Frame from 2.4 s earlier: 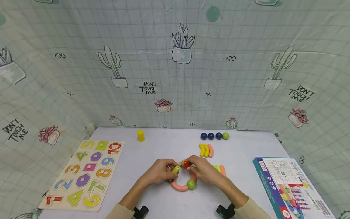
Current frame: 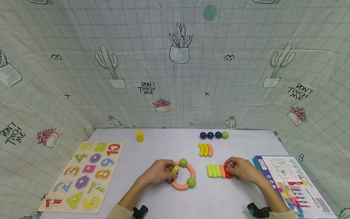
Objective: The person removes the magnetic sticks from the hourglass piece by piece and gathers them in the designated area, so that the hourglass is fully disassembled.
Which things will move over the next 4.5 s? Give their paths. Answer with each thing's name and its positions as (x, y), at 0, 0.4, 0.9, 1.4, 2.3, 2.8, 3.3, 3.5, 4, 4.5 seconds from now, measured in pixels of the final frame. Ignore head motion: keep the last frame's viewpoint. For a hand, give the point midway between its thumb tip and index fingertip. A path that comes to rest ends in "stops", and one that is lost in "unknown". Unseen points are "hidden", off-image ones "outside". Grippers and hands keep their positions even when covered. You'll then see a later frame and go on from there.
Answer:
lime green magnetic stick: (175, 170) (175, 170) (174, 170) (176, 172) (177, 174) (193, 155) (212, 154) (221, 157) (233, 170) (232, 171)
right hand: (226, 167) (226, 166) (226, 165) (201, 165) (178, 171) (195, 153) (212, 148) (220, 150) (230, 163) (229, 166)

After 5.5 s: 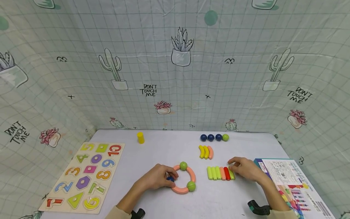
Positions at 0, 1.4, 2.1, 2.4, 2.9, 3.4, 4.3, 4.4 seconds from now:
green magnetic ball: (183, 166) (176, 170) stops
green magnetic ball: (191, 186) (189, 189) (189, 188) (189, 188) (187, 188) (187, 188) (187, 192) (187, 192)
dark blue magnetic ball: (170, 179) (166, 190) stops
pink curved magnetic stick: (176, 168) (167, 178) (167, 177) (167, 177) (166, 177) (166, 178) (167, 175) (167, 175)
pink curved magnetic stick: (179, 190) (177, 197) (178, 196) (178, 196) (177, 196) (177, 196) stops
pink curved magnetic stick: (192, 174) (188, 180) (187, 179) (187, 175) (186, 175) (186, 175) (189, 182) (189, 182)
left hand: (178, 180) (177, 169) (176, 169) (176, 169) (174, 169) (175, 169) (172, 172) (172, 172)
right hand: (229, 165) (182, 171) (182, 171) (184, 170) (184, 174) (184, 174) (175, 169) (175, 169)

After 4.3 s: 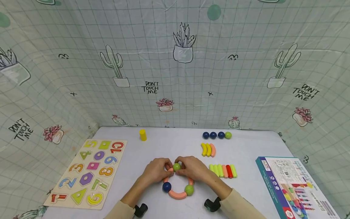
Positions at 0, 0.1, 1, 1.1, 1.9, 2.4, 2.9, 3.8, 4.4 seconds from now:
green magnetic ball: (177, 167) (177, 167) (192, 155) (199, 148) (238, 133) (236, 136) stops
green magnetic ball: (189, 190) (189, 190) (187, 191) (187, 191) (178, 189) (176, 189) (171, 190) (162, 182) (161, 179)
dark blue magnetic ball: (167, 187) (167, 187) (165, 187) (165, 186) (161, 177) (161, 173) (161, 171) (174, 165) (178, 166)
pink curved magnetic stick: (169, 172) (169, 172) (168, 173) (168, 173) (168, 165) (169, 165) (172, 166) (183, 172) (185, 176)
pink curved magnetic stick: (177, 196) (177, 196) (175, 196) (175, 196) (166, 189) (165, 188) (162, 185) (167, 168) (170, 166)
pink curved magnetic stick: (191, 180) (191, 180) (189, 178) (189, 178) (185, 178) (185, 179) (182, 185) (172, 191) (168, 190)
left hand: (174, 170) (174, 170) (170, 174) (169, 175) (170, 165) (167, 171) (168, 168) (176, 164) (179, 165)
right hand: (177, 167) (177, 167) (192, 155) (199, 149) (237, 132) (236, 135) (235, 135) (232, 127) (184, 169)

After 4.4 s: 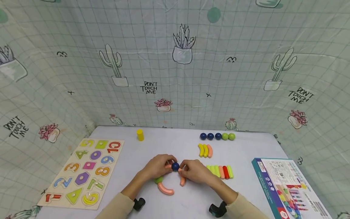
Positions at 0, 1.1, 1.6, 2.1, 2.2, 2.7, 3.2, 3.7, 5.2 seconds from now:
pink curved magnetic stick: (183, 177) (186, 179) (211, 151) (216, 151) stops
left hand: (176, 166) (175, 167) (170, 169) (169, 170) (168, 170) (166, 172) (168, 170) (170, 166) (169, 167)
right hand: (181, 169) (183, 170) (209, 143) (215, 145) (214, 145) (214, 146) (215, 146) (207, 143) (181, 167)

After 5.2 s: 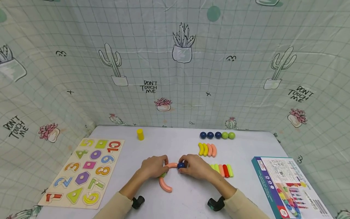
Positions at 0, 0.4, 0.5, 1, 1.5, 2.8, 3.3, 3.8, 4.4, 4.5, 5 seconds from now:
green magnetic ball: (163, 175) (163, 175) (163, 175) (162, 175) (162, 175) (162, 175) (163, 170) (171, 171) stops
dark blue magnetic ball: (181, 165) (188, 159) (193, 153) (229, 133) (243, 136) (239, 136) stops
pink curved magnetic stick: (172, 165) (171, 165) (171, 166) (170, 166) (171, 166) (171, 167) (174, 168) (181, 172) (190, 166) (194, 160) (220, 150)
left hand: (169, 166) (169, 167) (169, 167) (169, 167) (169, 167) (170, 168) (168, 172) (175, 172) stops
right hand: (181, 166) (188, 158) (192, 153) (228, 133) (242, 136) (241, 136) (225, 132) (183, 171) (188, 164) (192, 159) (219, 144)

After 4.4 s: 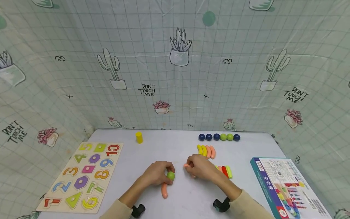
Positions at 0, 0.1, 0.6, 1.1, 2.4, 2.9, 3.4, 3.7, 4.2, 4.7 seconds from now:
green magnetic ball: (171, 176) (170, 176) (170, 174) (171, 174) (172, 170) (170, 170) (174, 171) (174, 171) (175, 170) (176, 169)
pink curved magnetic stick: (189, 167) (193, 162) (218, 151) stops
pink curved magnetic stick: (164, 190) (164, 190) (166, 190) (168, 189) (177, 183) (175, 183) (182, 180) (183, 178) (184, 173) (186, 171)
left hand: (174, 177) (174, 178) (174, 176) (175, 175) (175, 170) (175, 171) (178, 172) (178, 173) (178, 172) (180, 170)
right hand: (187, 166) (191, 161) (217, 146) (217, 148) (199, 156) (180, 185) (183, 180) (185, 178) (183, 171) (184, 168)

